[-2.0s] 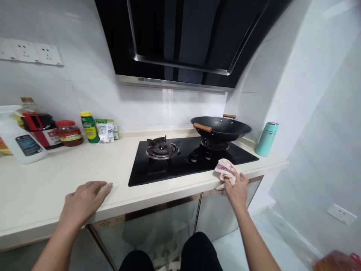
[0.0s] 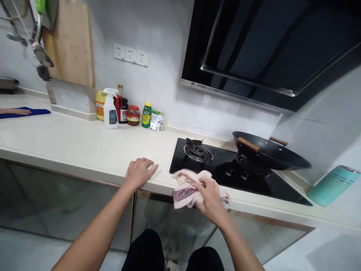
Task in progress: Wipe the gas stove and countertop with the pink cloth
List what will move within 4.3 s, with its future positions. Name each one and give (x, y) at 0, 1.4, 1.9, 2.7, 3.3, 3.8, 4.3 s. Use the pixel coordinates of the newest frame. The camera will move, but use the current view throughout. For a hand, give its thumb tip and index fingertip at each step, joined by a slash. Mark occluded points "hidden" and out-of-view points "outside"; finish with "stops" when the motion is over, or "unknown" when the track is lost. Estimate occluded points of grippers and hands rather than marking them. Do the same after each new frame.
pink cloth: (192, 190) (221, 196) (156, 186) (109, 175) (179, 189) stops
left hand: (157, 165)/(154, 166) (234, 204)/(238, 198) (156, 187)/(166, 180) (108, 180)/(116, 167) (180, 195)/(186, 181) (181, 192)/(185, 182) (183, 195)/(186, 181)
right hand: (199, 201)/(193, 184) (249, 185)/(247, 184) (244, 186)/(241, 185) (240, 184)/(237, 185) (221, 222)/(216, 225) (252, 247)/(244, 248) outside

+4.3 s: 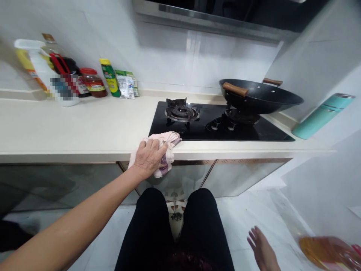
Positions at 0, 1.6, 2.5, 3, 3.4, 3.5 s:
pink cloth: (159, 151) (161, 151) (161, 152) (159, 152) (149, 158) (146, 158)
left hand: (165, 156)/(166, 144) (164, 155)/(167, 147) (163, 155)/(167, 146) (164, 158)/(166, 147) (152, 160)/(150, 147) (150, 160)/(146, 146)

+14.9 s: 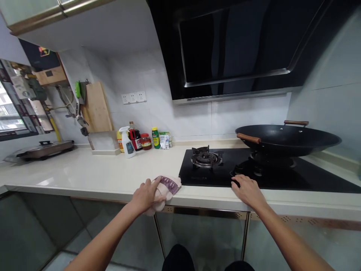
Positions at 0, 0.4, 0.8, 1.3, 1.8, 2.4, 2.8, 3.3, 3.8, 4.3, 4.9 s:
pink cloth: (164, 192) (167, 191) (185, 195) (217, 203) (188, 187) (206, 186) (201, 187) (140, 188) (221, 197) (223, 198) (212, 199)
left hand: (164, 193)/(158, 175) (172, 196)/(172, 179) (196, 213)/(195, 188) (220, 202)/(219, 189) (182, 171)/(177, 168) (224, 191)/(222, 180) (213, 186)/(211, 180) (148, 182)/(142, 179) (233, 217)/(220, 189) (214, 197)/(219, 192) (196, 188)/(194, 179)
right hand: (234, 182)/(232, 180) (234, 182)/(232, 180) (234, 183)/(232, 180) (235, 182)/(233, 180) (235, 182)/(232, 180) (235, 183)/(233, 180) (237, 183)/(234, 180) (236, 183)/(233, 181) (236, 183)/(233, 180) (236, 181)/(232, 179) (226, 186)/(222, 181)

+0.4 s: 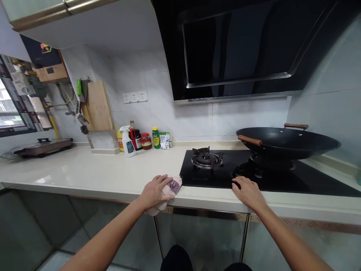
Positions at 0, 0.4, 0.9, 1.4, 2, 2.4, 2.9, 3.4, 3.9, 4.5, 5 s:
pink cloth: (168, 191) (186, 195) (218, 204) (188, 188) (207, 187) (202, 187) (141, 188) (222, 198) (224, 199) (212, 200) (184, 197)
left hand: (173, 197)/(173, 179) (197, 214)/(195, 188) (221, 203)/(221, 190) (183, 171)/(178, 168) (225, 192)/(223, 182) (214, 187)/(212, 181) (149, 182)/(143, 179) (234, 219)/(221, 190) (215, 198)/(220, 193) (196, 189)/(195, 180) (162, 176)/(163, 178)
right hand: (235, 184)/(233, 181) (235, 184)/(233, 181) (235, 184)/(233, 182) (236, 183)/(232, 181) (236, 184)/(234, 182) (237, 184)/(234, 182) (236, 185)/(234, 182) (237, 184)/(233, 181) (237, 183)/(233, 181) (227, 187)/(223, 182) (181, 204)/(180, 190)

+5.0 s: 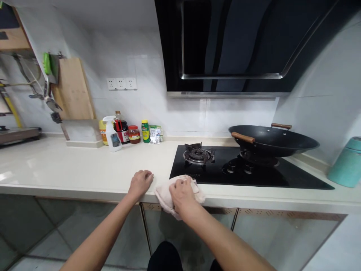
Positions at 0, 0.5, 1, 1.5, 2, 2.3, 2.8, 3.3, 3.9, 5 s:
pink cloth: (176, 195) (165, 195) (263, 197) (246, 198) (199, 196) (247, 197) (289, 197) (208, 196) (194, 197) (262, 169)
right hand: (173, 203)/(171, 189) (166, 206)/(163, 185) (269, 208)/(261, 185) (249, 210)/(243, 184) (204, 205)/(200, 185) (253, 208)/(246, 185) (301, 210)/(289, 185) (208, 209)/(206, 181) (194, 202)/(194, 184) (259, 169)/(256, 164)

